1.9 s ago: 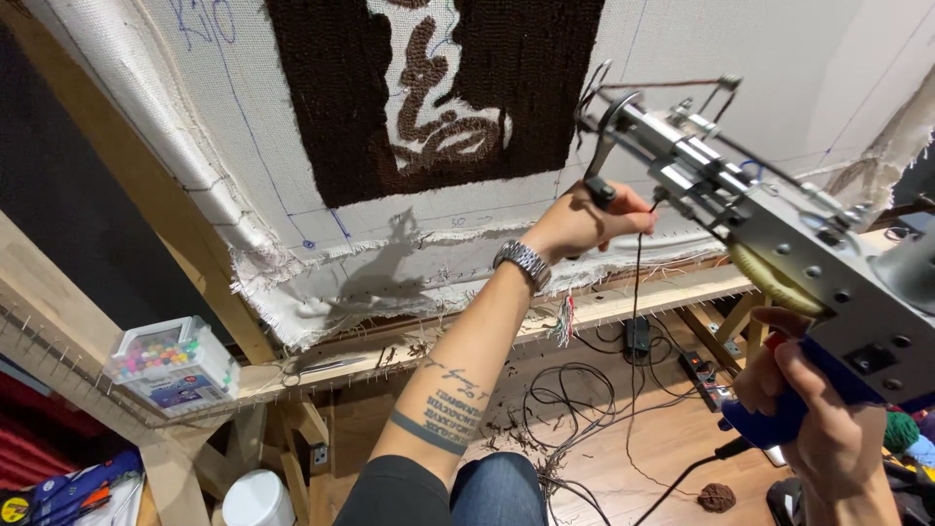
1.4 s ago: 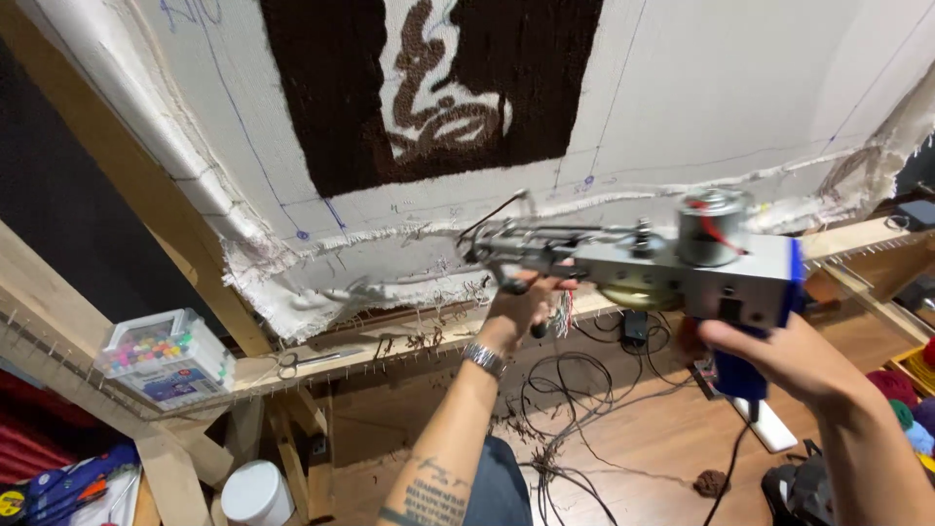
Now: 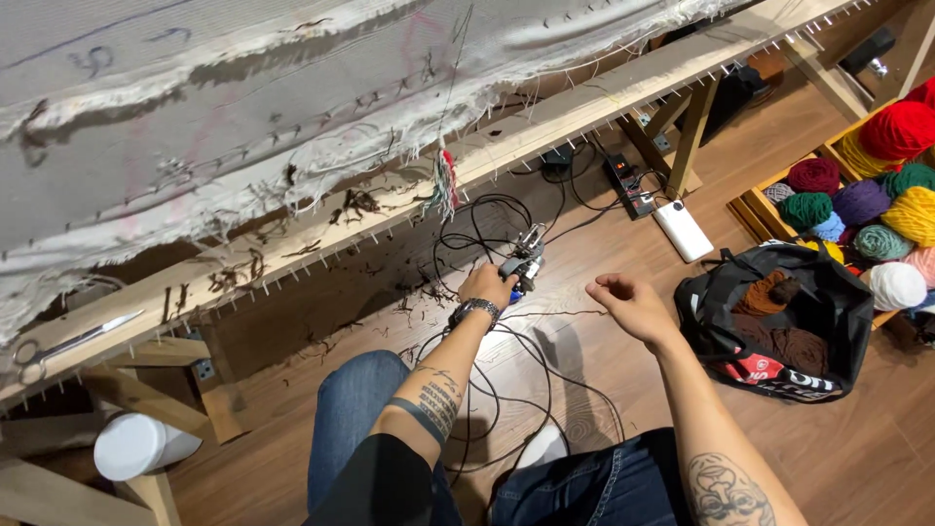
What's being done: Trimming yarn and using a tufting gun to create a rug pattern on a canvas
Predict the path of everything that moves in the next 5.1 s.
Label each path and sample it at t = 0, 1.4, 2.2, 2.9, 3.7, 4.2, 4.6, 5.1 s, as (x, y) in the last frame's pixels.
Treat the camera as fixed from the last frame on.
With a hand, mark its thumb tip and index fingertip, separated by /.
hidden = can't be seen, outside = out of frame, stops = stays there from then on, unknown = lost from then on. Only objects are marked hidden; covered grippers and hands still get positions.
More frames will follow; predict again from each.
tufting gun with blue handle: (522, 266) (408, 525) stops
small silver scissors: (66, 346) (46, 341) (219, 305) outside outside outside outside outside
left hand: (515, 276)/(502, 276) (47, 385)/(40, 352) (104, 313)/(48, 246) unknown
right hand: (586, 286)/(596, 281) (508, 202)/(500, 198) (245, 283)/(168, 257) unknown

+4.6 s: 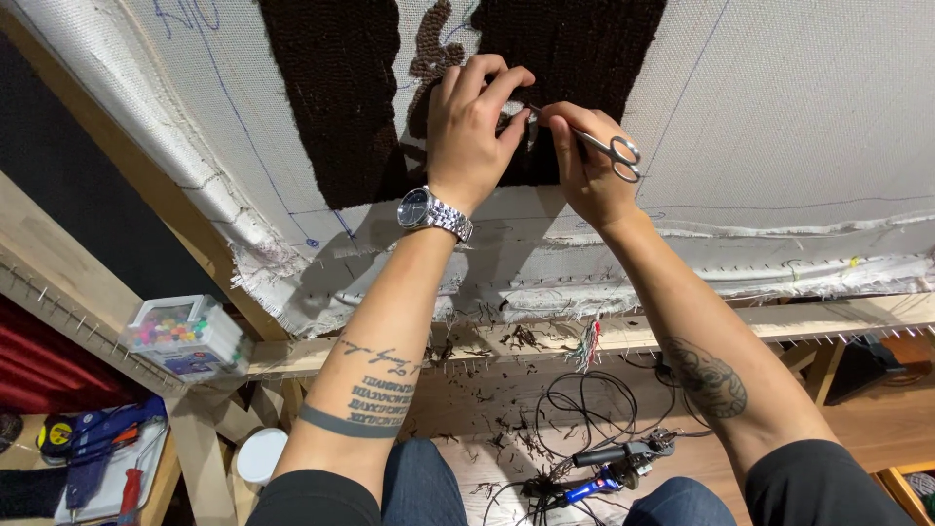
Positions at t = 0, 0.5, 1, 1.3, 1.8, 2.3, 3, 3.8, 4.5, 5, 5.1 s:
small silver scissors: (599, 146) (600, 145) (609, 145) (609, 146) (606, 148) (605, 150) (605, 147) (596, 141) (582, 145) (613, 226) (611, 260)
left hand: (522, 111)/(527, 82) (522, 105)/(527, 81) (522, 103)/(528, 82) (518, 100)/(529, 82) (520, 103)/(528, 83) (522, 110)/(528, 82) (522, 117)/(529, 83) (528, 122)/(529, 83) (518, 124)/(527, 81) (547, 107)/(551, 88) (559, 120)/(556, 91)
right hand: (557, 120)/(544, 116) (558, 119)/(543, 116) (566, 122)/(551, 116) (565, 122)/(549, 118) (565, 119)/(549, 116) (565, 122)/(552, 113) (564, 121)/(548, 113) (552, 118)/(541, 111) (539, 118)/(532, 112) (616, 223)/(603, 217) (623, 264)/(618, 264)

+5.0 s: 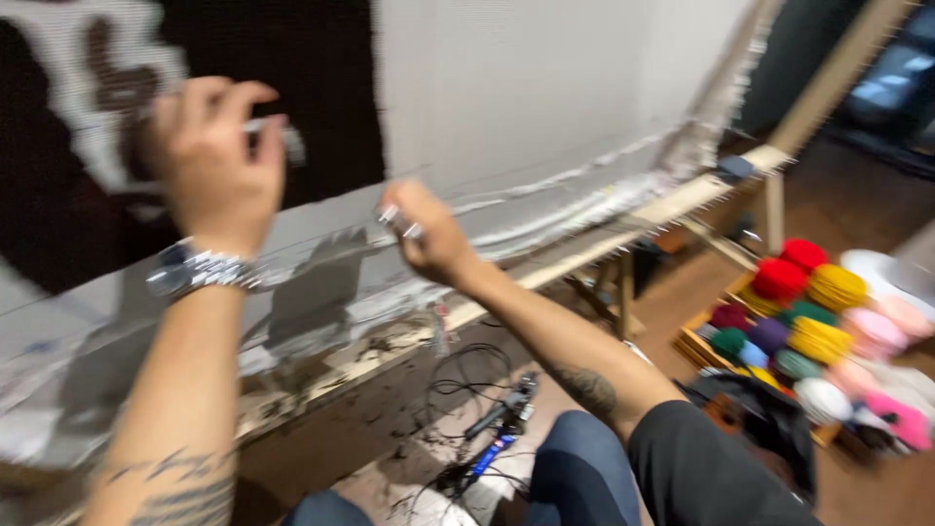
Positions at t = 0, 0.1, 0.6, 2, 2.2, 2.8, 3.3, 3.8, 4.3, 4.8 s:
small silver scissors: (397, 222) (414, 252) (482, 300) hidden hidden hidden hidden hidden hidden hidden
left hand: (275, 121)/(271, 99) (296, 132)/(278, 102) (363, 255)/(319, 205) (758, 426)/(740, 426) outside outside outside outside outside outside
right hand: (399, 218)/(386, 216) (426, 253)/(422, 254) (494, 306)/(494, 295) outside outside outside outside outside outside outside

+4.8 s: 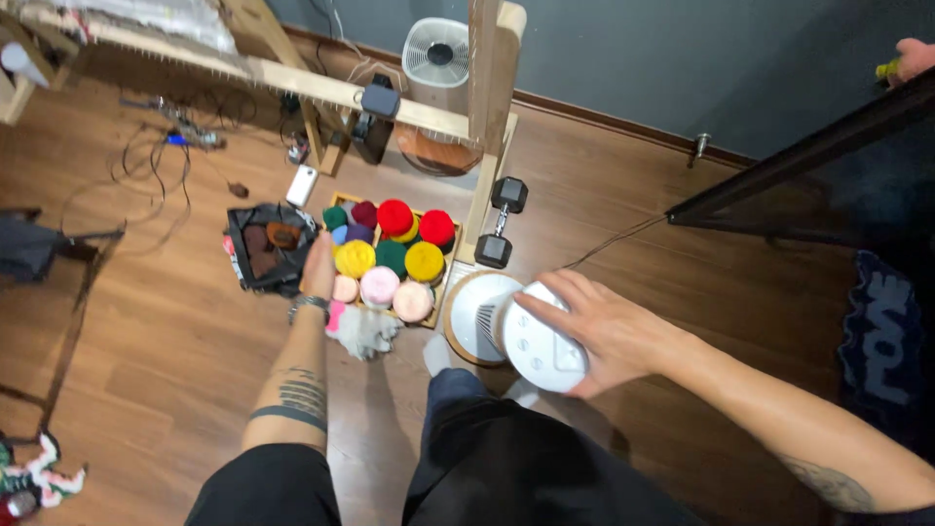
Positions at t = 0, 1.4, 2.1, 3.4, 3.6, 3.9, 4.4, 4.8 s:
white tower fan: (514, 327) (513, 313) (519, 308) (526, 309) (528, 309) (525, 307) stops
left hand: (329, 230)/(329, 234) (354, 255)/(347, 261) (295, 130)/(298, 137) (262, 157)/(266, 169) (260, 170)/(265, 180) (265, 179)/(268, 188) (265, 184)/(270, 190) (278, 204)/(282, 210)
right hand: (570, 401)/(522, 297) (518, 389)/(530, 276) (507, 355)/(515, 239) (484, 336)/(529, 224) (482, 337)/(520, 231) (485, 342)/(507, 237) (487, 344)/(504, 236) (499, 345)/(507, 240)

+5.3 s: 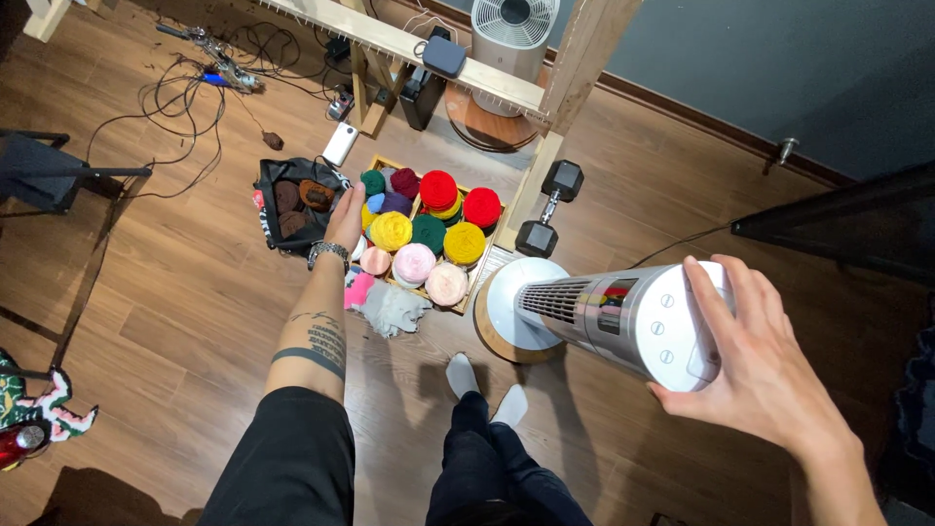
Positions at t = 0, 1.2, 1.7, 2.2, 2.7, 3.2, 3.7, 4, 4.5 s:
white tower fan: (602, 311) (516, 302) stops
left hand: (361, 184)/(353, 189) (379, 230)/(372, 227) (270, 341)/(279, 331) (0, 456)/(76, 432) outside outside outside outside outside
right hand: (657, 401)/(690, 263) (624, 412)/(667, 299) (482, 468)/(490, 430) (246, 478)/(256, 430) (7, 385)/(44, 356) outside/(15, 207) outside outside outside

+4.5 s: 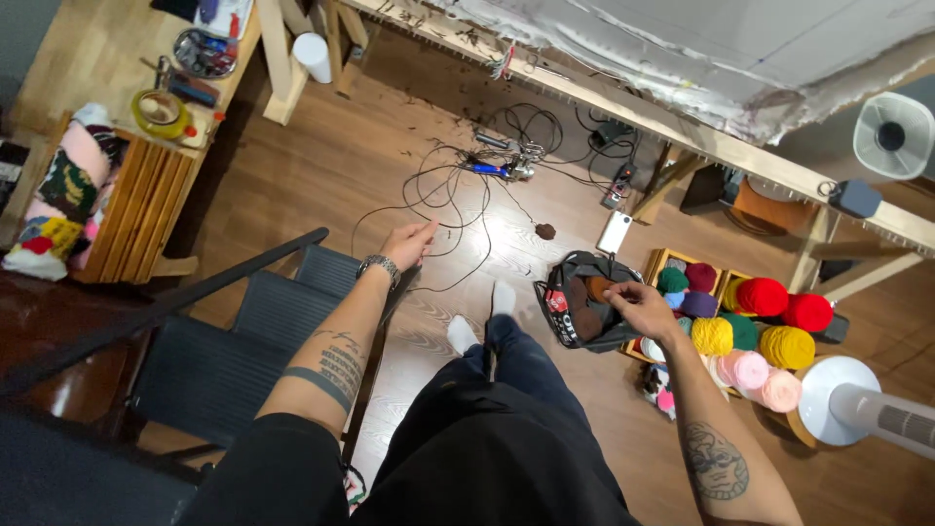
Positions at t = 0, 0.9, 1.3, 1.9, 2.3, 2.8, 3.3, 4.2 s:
left hand: (438, 225)/(431, 231) (468, 207)/(458, 212) (404, 182)/(403, 199) (415, 164)/(413, 178) (410, 153)/(407, 170) (396, 149)/(393, 167) (392, 130)/(387, 145) outside
right hand: (603, 294)/(607, 291) (602, 273)/(603, 274) (536, 213)/(538, 214) (477, 199)/(479, 201) (442, 88)/(447, 88) (455, 132)/(465, 121) (521, 117)/(524, 118) outside

